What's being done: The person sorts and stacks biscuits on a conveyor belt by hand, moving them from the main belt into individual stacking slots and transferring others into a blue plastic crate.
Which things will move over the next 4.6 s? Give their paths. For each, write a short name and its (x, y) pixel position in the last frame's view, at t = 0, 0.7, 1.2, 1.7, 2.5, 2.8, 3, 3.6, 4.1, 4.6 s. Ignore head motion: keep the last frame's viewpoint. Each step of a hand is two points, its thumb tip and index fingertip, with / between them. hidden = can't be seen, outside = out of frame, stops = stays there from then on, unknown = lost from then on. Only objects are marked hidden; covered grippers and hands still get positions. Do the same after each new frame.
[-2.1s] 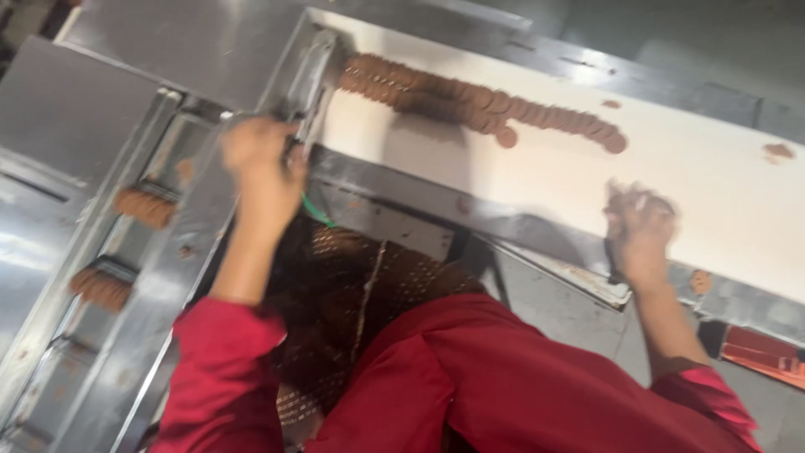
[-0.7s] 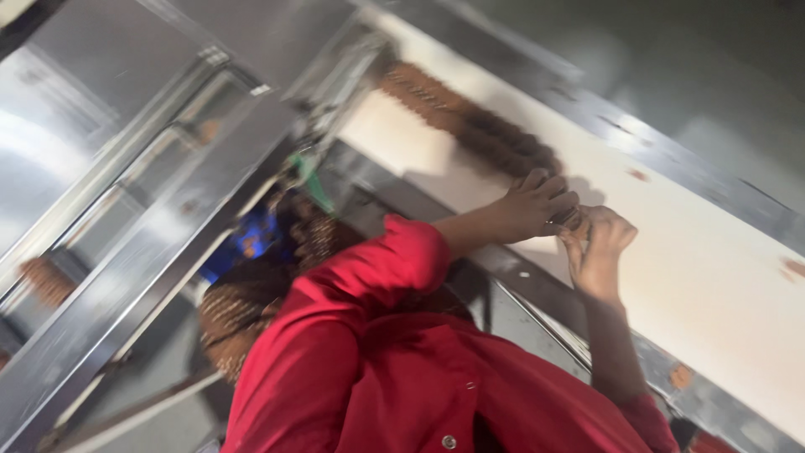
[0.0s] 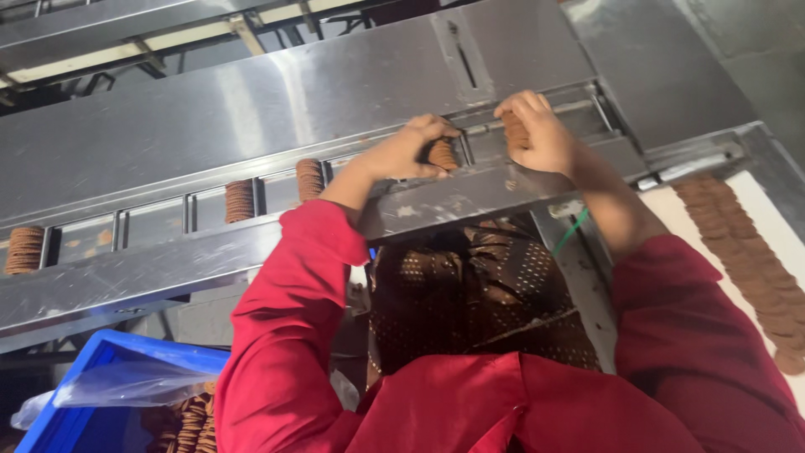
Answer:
stack of brown biscuits: (441, 154) (417, 173) (417, 173) (417, 173) (417, 173) (417, 173) hidden hidden hidden hidden
stack of brown biscuits: (516, 130) (260, 232) (260, 232) (260, 232) (260, 232) (260, 232) (260, 232) (260, 232) hidden hidden
stack of brown biscuits: hidden hidden (781, 358) (771, 351) (495, 157) (473, 175) stops
stack of brown biscuits: hidden hidden (786, 323) (752, 321) (411, 305) (461, 293) (548, 302) (736, 298) (599, 145) (689, 198)
left hand: (446, 176)/(456, 133) (611, 233)/(631, 225) (697, 306)/(711, 309) (688, 338)/(716, 318) (395, 293)/(412, 285) (420, 277)/(438, 274) (479, 268)/(497, 272) (622, 256)/(636, 255) (519, 152)/(538, 117) (713, 273)/(739, 266)
right hand: (514, 147)/(499, 109) (708, 343)/(746, 347) (719, 379)/(762, 365) (696, 341)/(735, 324) (504, 172)/(490, 125) (683, 270)/(711, 251) (755, 361)/outside (606, 289)/(662, 272) (657, 326)/(702, 311) (759, 371)/outside

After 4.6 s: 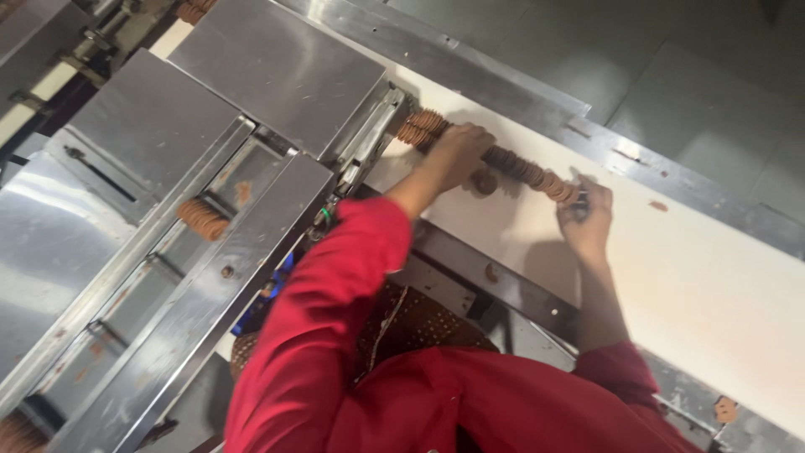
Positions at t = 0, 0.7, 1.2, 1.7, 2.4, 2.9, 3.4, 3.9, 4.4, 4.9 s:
stack of brown biscuits: (501, 159) (538, 206) (396, 152) (209, 265) (35, 422) (35, 422) (35, 422) (35, 422) (35, 422) hidden
stack of brown biscuits: (556, 189) (571, 208) (439, 224) (131, 286) (53, 368) stops
stack of brown biscuits: hidden hidden hidden hidden hidden (441, 158) (462, 174) (425, 172) (143, 252) (81, 281)
stack of brown biscuits: hidden hidden hidden hidden hidden (480, 176) (486, 184) (498, 187) (165, 207) (154, 220)
left hand: (475, 162)/(485, 144) (547, 227)/(553, 194) (409, 196)/(416, 168) (224, 284)/(205, 224) (100, 271)/(82, 258) (441, 155)/(447, 138) (454, 178)/(469, 155) (450, 185)/(456, 149) (226, 225)/(221, 200) (228, 213)/(212, 177)
right hand: (558, 206)/(576, 171) (546, 226)/(566, 200) (458, 211)/(452, 190) (264, 217)/(216, 196) (402, 236)/(396, 222) (491, 188)/(505, 164) (485, 199)/(496, 168) (496, 187)/(501, 169) (261, 177)/(222, 144) (403, 182)/(398, 161)

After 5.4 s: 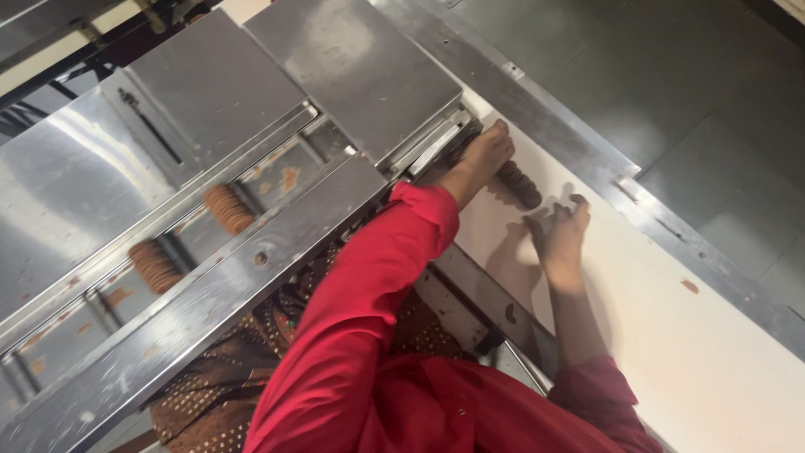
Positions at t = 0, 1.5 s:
stack of brown biscuits: (513, 179) (289, 169)
left hand: (499, 155)/(504, 143) (305, 188)/(310, 167)
right hand: (531, 220)/(549, 209) (528, 181)/(532, 176)

